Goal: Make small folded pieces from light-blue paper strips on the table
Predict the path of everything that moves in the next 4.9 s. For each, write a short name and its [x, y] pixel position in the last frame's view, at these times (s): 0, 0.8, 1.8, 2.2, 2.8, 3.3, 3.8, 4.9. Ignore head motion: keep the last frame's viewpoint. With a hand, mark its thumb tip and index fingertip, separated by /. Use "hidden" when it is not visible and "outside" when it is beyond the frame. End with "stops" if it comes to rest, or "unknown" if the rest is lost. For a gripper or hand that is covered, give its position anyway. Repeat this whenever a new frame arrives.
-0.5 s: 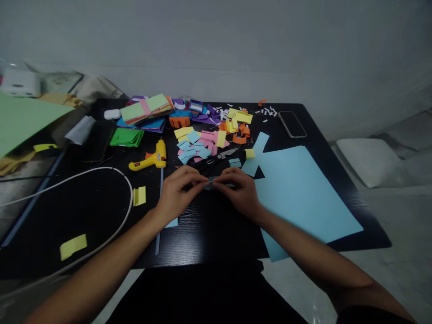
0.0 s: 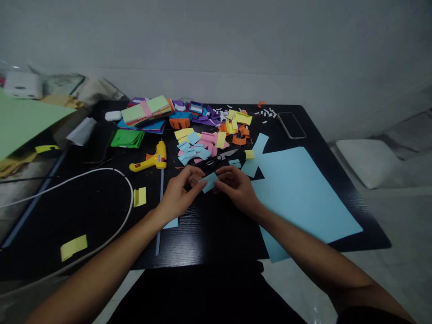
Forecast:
left hand: [206, 182]/[204, 176] [206, 185]/[209, 177] [201, 183]/[208, 180] [209, 189]/[214, 185] [207, 186]/[211, 184] [207, 189]/[214, 185] [207, 186]/[211, 183] [207, 184]/[210, 182]
right hand: [213, 183]/[217, 175] [215, 183]/[214, 171] [213, 183]/[214, 181] [214, 184]/[215, 182] [212, 183]/[215, 178] [213, 184]/[212, 180] stops

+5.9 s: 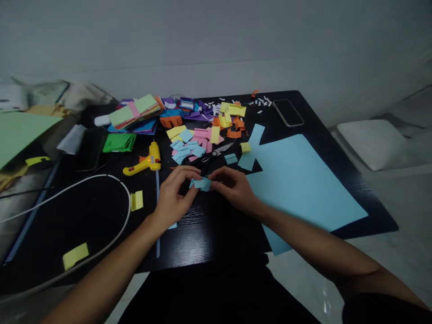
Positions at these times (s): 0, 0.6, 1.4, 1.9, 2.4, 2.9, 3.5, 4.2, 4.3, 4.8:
right hand: [207, 184]/[209, 180] [207, 181]/[207, 182] [205, 185]/[201, 183] [204, 185]/[204, 187] [202, 190]/[202, 188] [201, 191]/[201, 190] [202, 189]/[203, 190] [204, 187]/[204, 189] [204, 187]/[204, 190] [207, 186]/[207, 190]

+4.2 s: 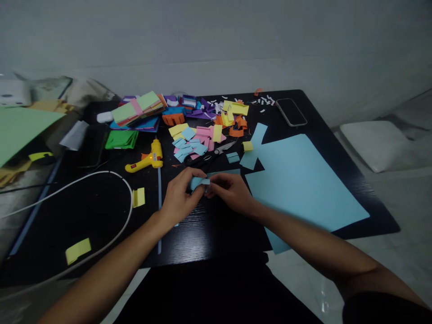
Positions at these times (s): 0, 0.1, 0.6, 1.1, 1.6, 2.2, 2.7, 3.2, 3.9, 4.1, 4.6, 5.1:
light-blue paper strip: [199, 183] [199, 183] [206, 190] [206, 197] [207, 193] [209, 194] [207, 194] [209, 195] [203, 199] stops
left hand: [201, 183]/[205, 178] [201, 183]/[204, 179] [204, 185]/[209, 178] [200, 190]/[204, 187] [199, 188]/[203, 188] [203, 184]/[207, 189] [201, 180]/[203, 192] [203, 185]/[202, 194] [204, 194]/[204, 191] [204, 193]/[204, 191] [207, 194]/[206, 191] [206, 190]/[205, 190]
right hand: [205, 185]/[206, 188] [206, 185]/[205, 188] [208, 185]/[209, 189] [208, 189]/[207, 193] [211, 188]/[209, 182] [211, 196]/[206, 193] [210, 195]/[212, 194] [208, 199]/[218, 199] [205, 221]/[209, 209] [213, 182]/[213, 181] [207, 187]/[211, 191] [208, 188]/[209, 189]

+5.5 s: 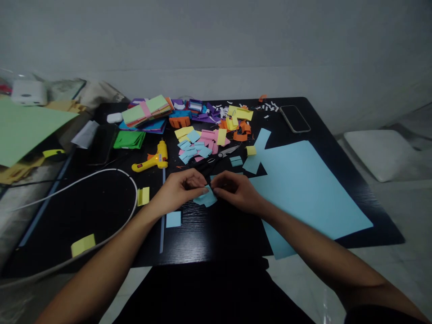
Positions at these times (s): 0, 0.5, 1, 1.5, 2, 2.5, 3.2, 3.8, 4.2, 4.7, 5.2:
light-blue paper strip: [207, 196] [206, 201] [206, 208] [206, 210] [206, 211] [205, 216] [203, 203] [205, 206] [205, 206] [208, 205] [207, 210]
left hand: [209, 190]/[205, 185] [209, 195]/[207, 192] [207, 199]/[209, 196] [208, 204]/[207, 201] [208, 204]/[208, 198] [207, 208]/[208, 201] [207, 194]/[208, 194] [210, 199]/[207, 191] [208, 199]/[207, 194] [206, 195]/[208, 193] [203, 205]/[206, 205]
right hand: [214, 191]/[211, 187] [211, 203]/[210, 195] [212, 209]/[209, 205] [210, 212]/[212, 204] [211, 213]/[210, 206] [211, 219]/[211, 213] [212, 198]/[211, 197] [213, 204]/[206, 198] [212, 204]/[210, 202] [217, 203]/[211, 205] [212, 212]/[211, 211]

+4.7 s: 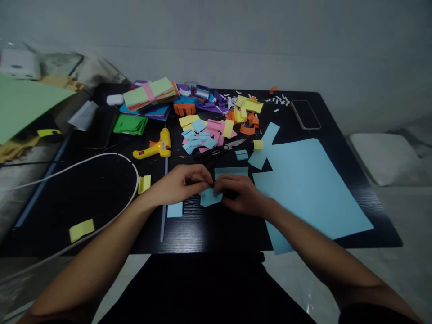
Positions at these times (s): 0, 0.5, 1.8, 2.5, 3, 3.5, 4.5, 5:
light-blue paper strip: [211, 197] [209, 202] [215, 186] [213, 183] [215, 186] [215, 181] [217, 177] [215, 171]
left hand: [210, 187]/[211, 186] [206, 197]/[209, 198] [209, 188]/[211, 184] [215, 180]/[210, 178] [217, 181]/[213, 180] [216, 178]/[210, 175] [212, 177]/[215, 175] [204, 167]/[211, 164]
right hand: [220, 196]/[214, 198] [215, 204]/[213, 203] [216, 189]/[217, 185] [218, 190]/[220, 186] [221, 191]/[224, 187] [220, 182]/[226, 173] [220, 181]/[222, 170] [219, 178]/[221, 178]

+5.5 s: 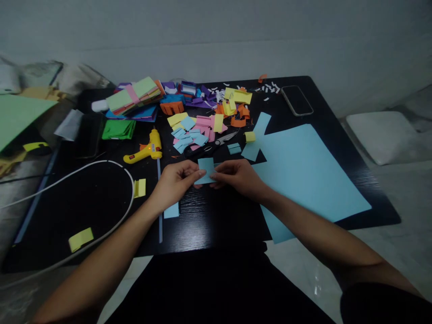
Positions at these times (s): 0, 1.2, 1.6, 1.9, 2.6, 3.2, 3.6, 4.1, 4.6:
light-blue paper strip: [205, 172] [205, 173] [204, 172] [208, 169] [217, 158] [208, 172] [209, 176] stops
left hand: [210, 173]/[201, 177] [206, 172]/[193, 181] [206, 171]/[198, 181] [207, 171]/[201, 176] [198, 161]/[195, 169] [205, 171]/[203, 160] [209, 173]/[207, 167] [206, 172]/[207, 171] [208, 174]/[208, 167]
right hand: [209, 179]/[211, 176] [208, 177]/[210, 179] [209, 174]/[211, 175] [210, 171]/[213, 173] [216, 161]/[224, 168] [220, 160]/[213, 160] [210, 173]/[211, 169] [214, 171]/[213, 170] [210, 172]/[214, 168]

